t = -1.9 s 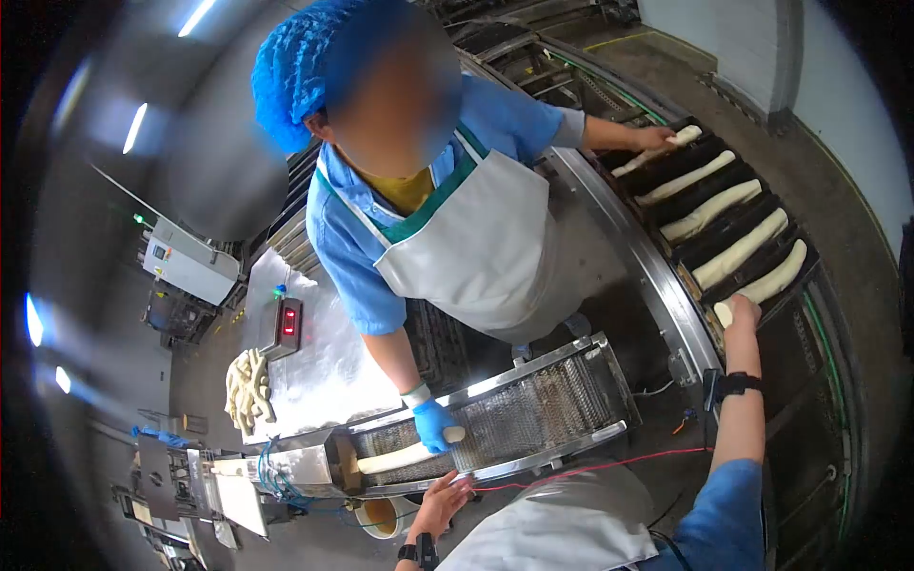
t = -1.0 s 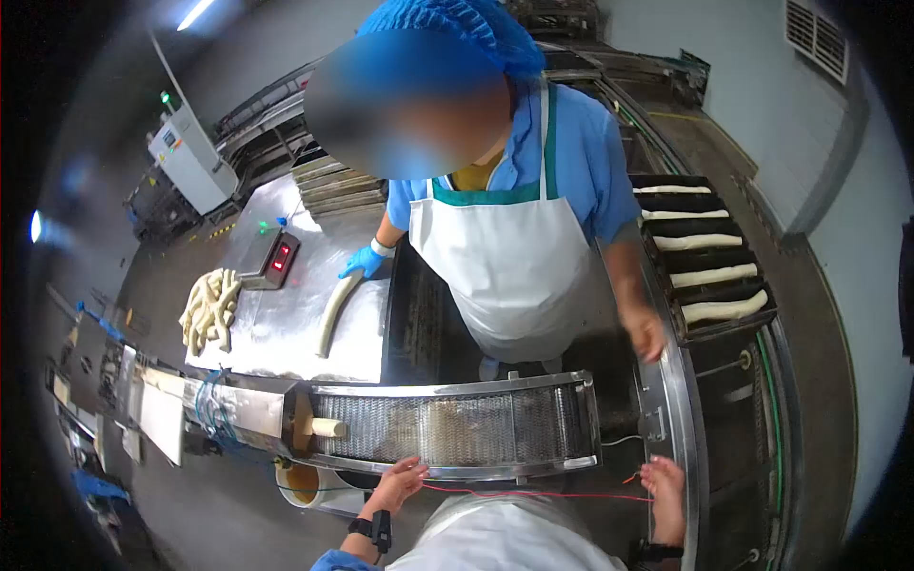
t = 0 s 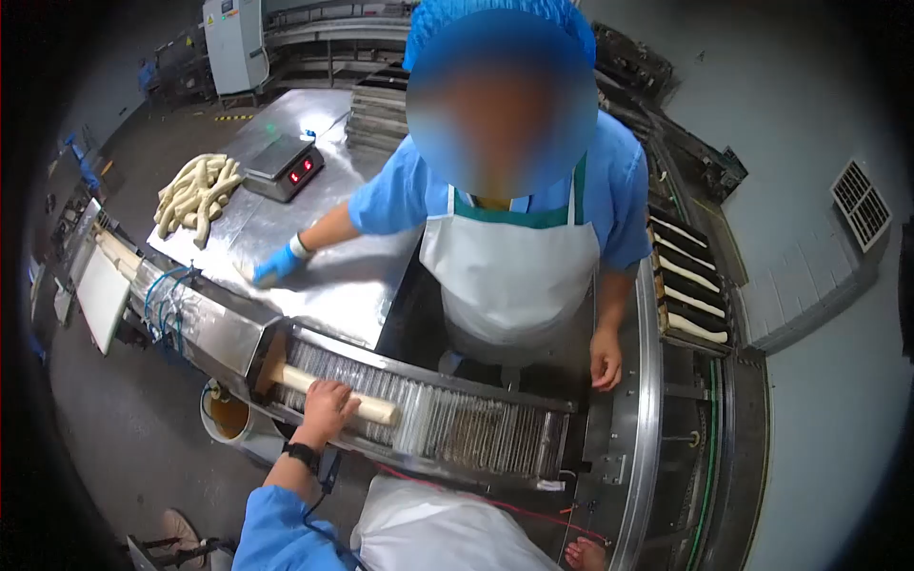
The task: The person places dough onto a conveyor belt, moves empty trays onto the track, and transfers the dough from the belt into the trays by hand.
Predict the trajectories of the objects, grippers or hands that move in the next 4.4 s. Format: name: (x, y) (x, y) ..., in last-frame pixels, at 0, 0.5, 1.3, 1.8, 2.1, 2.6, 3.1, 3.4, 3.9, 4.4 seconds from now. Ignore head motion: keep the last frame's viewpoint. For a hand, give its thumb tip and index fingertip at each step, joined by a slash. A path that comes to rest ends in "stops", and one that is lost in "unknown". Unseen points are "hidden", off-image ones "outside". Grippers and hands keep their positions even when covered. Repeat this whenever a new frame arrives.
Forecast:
long pale dough log: (340, 397) (363, 415) (429, 453) (474, 468) (502, 476) (518, 475) (529, 511) (545, 563) outside outside
left hand: (357, 401)/(349, 390) (425, 464)/(433, 443) (397, 457)/(400, 436) (413, 466)/(417, 443) (424, 467)/(428, 447) (394, 441)/(407, 427) (422, 487)/(438, 466) (430, 498)/(441, 489) (444, 500)/(456, 498) (418, 518)/(425, 517)
right hand: (588, 545)/(578, 540) (570, 548)/(568, 543) (569, 534)/(569, 532) (508, 482)/(506, 467) (533, 482)/(530, 468) (565, 481)/(567, 468) (524, 504)/(527, 489) (537, 561)/(531, 542) outside outside

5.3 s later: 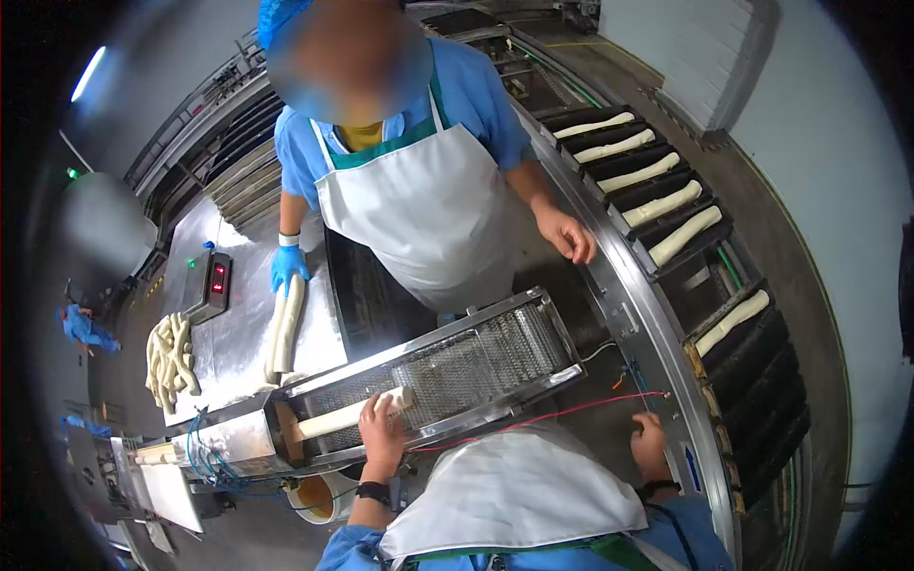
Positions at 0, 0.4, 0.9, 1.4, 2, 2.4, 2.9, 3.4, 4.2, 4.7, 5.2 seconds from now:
long pale dough log: (350, 415) (378, 405) (393, 451) (434, 468) outside (848, 502) (807, 408) (499, 473) stops
left hand: (395, 419)/(391, 401) (382, 407)/(375, 401) (390, 464)/(383, 440) (378, 482)/(374, 461) (544, 567)/(574, 524) (464, 510)/(469, 485) (422, 520)/(424, 499) (392, 524)/(397, 506) (348, 478)/(341, 461) (368, 480)/(356, 467) (331, 492)/(300, 470)
right hand: (641, 432)/(637, 416) (628, 474)/(628, 476) (606, 472)/(604, 473) (592, 522)/(596, 519) (621, 484)/(611, 472) (789, 388)/(778, 380) (715, 357)/(734, 351) (636, 474)/(638, 464) (621, 530)/(614, 529) (613, 519)/(613, 516) (606, 532)/(605, 529)

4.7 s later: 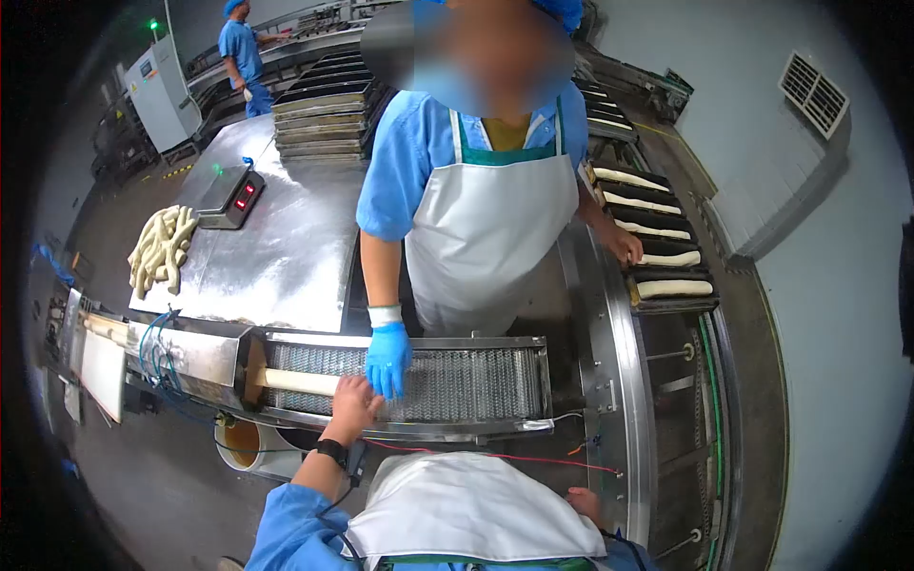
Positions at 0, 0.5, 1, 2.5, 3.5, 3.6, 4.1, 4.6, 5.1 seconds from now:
long pale dough log: hidden hidden (264, 375) (306, 382) (376, 408) (377, 408) (410, 410) (436, 417) (337, 405)
left hand: (382, 400)/(373, 386) (335, 409)/(309, 382) (323, 408)/(294, 388) (370, 410)/(368, 391) (423, 424)/(427, 401) (415, 426)/(416, 402) (403, 425)/(402, 406) (355, 416)/(354, 410) (261, 407)/(260, 408)
right hand: (570, 490)/(568, 488) (562, 501)/(561, 499) (558, 497)/(560, 492) (561, 500)/(555, 508) (458, 421)/(454, 404) (449, 423)/(444, 406) (471, 420)/(467, 407) (542, 424)/(541, 416) (415, 412)/(417, 400)

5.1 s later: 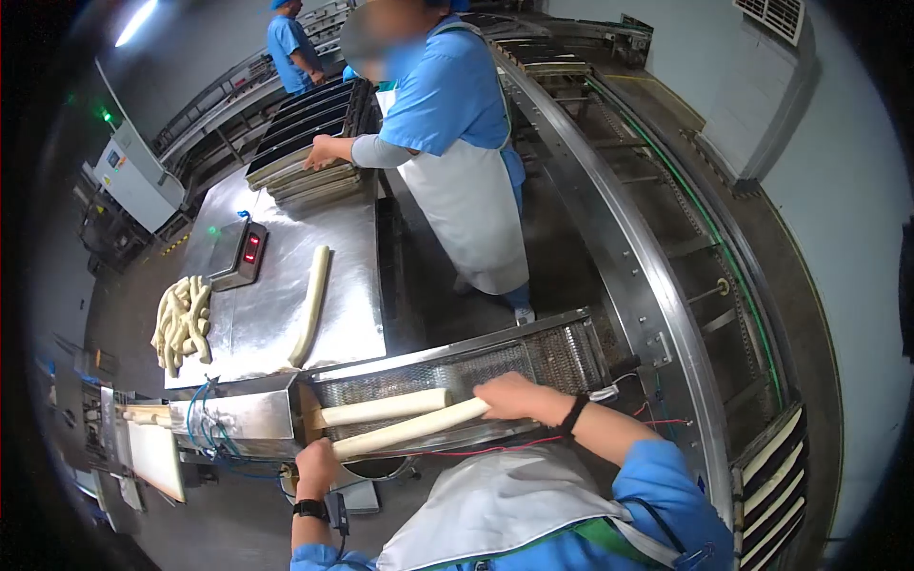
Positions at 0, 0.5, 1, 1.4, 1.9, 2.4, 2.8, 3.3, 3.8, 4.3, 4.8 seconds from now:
long pale dough log: (410, 430) (417, 429) (466, 421) (507, 416) (563, 406) (688, 376) (760, 240) (749, 254) (706, 223) stops
long pale dough log: (383, 408) (410, 404) (458, 397) (501, 392) (554, 389) (658, 368) (749, 276) (747, 320) (750, 304) (731, 296) (721, 260)
left hand: (330, 452)/(328, 453) (351, 436)/(357, 420) (397, 445)/(396, 430) (437, 447)/(435, 426) (484, 430)/(483, 418) (616, 340)/(617, 333) (704, 202)/(690, 180) (505, 319)/(496, 310) (488, 362)/(485, 359) (458, 391)/(455, 382) (426, 392)/(416, 376)
right hand: (489, 414)/(488, 402) (483, 429)/(477, 415) (519, 412)/(512, 404) (550, 409)/(544, 392) (584, 418)/(582, 410) (673, 415)/(657, 408) (726, 308)/(713, 295) (700, 298)/(710, 289) (708, 316)/(721, 313) (699, 298)/(715, 296) (644, 317)/(651, 298)

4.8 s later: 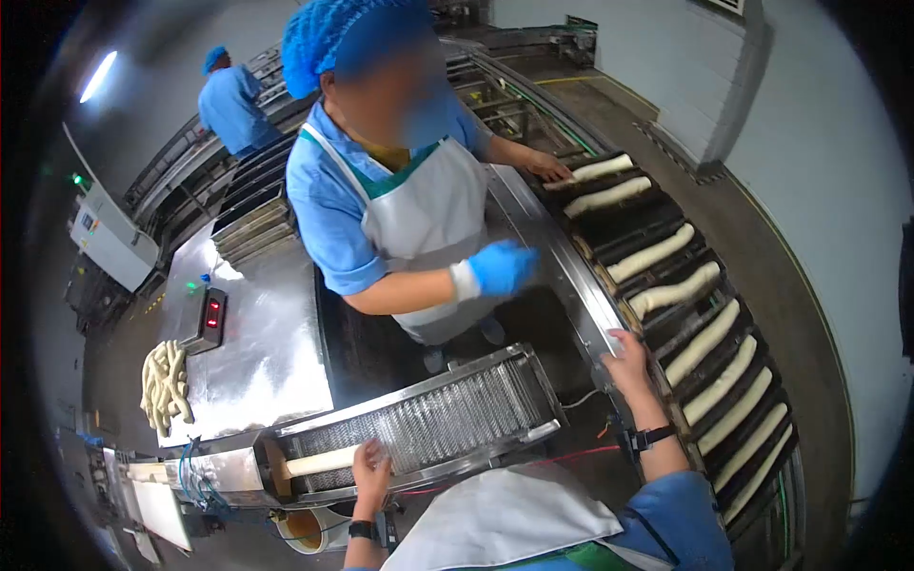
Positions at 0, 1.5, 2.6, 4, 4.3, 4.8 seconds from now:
long pale dough log: hidden (279, 501) outside hidden hidden outside
left hand: (389, 458)/(377, 443) (300, 507)/(286, 489) outside/(318, 566) outside outside outside
right hand: (603, 357)/(609, 335) (570, 554)/(576, 541) outside outside outside (713, 532)/(726, 523)

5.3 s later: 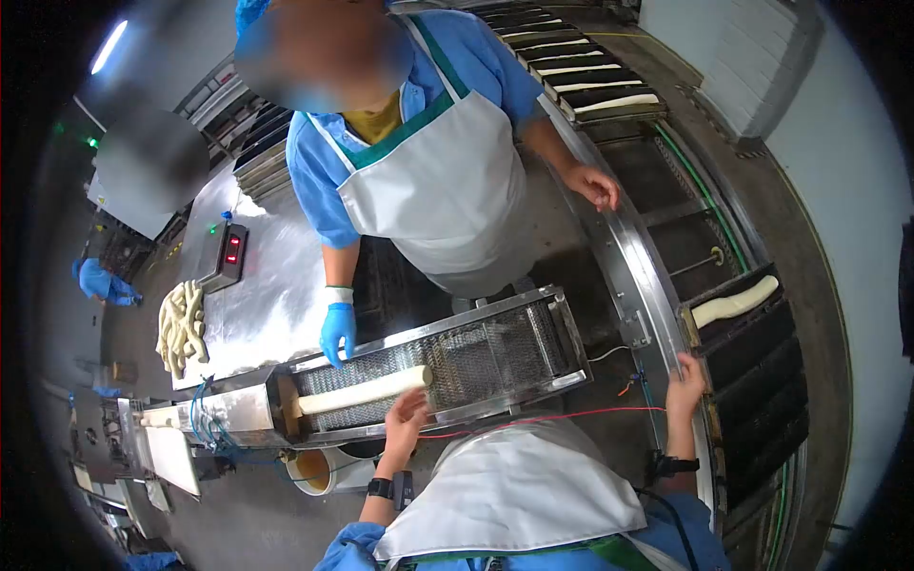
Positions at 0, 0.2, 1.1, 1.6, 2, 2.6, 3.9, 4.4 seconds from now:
long pale dough log: hidden hidden (292, 407) (304, 411) (320, 429) (527, 381) (743, 340) (743, 340)
left hand: (428, 409)/(421, 389) (407, 401)/(405, 387) (330, 408)/(316, 388) (332, 419)/(322, 396) (375, 430)/(365, 417) (557, 451)/(569, 423) (415, 426)/(414, 414) (397, 426)/(395, 412)
right hand: (670, 372)/(677, 358) (663, 394)/(664, 380) (609, 450)/(609, 441) (601, 464)/(599, 457) (602, 441)/(601, 434) (548, 372)/(554, 335) (677, 363)/(715, 356) (622, 426)/(636, 405)

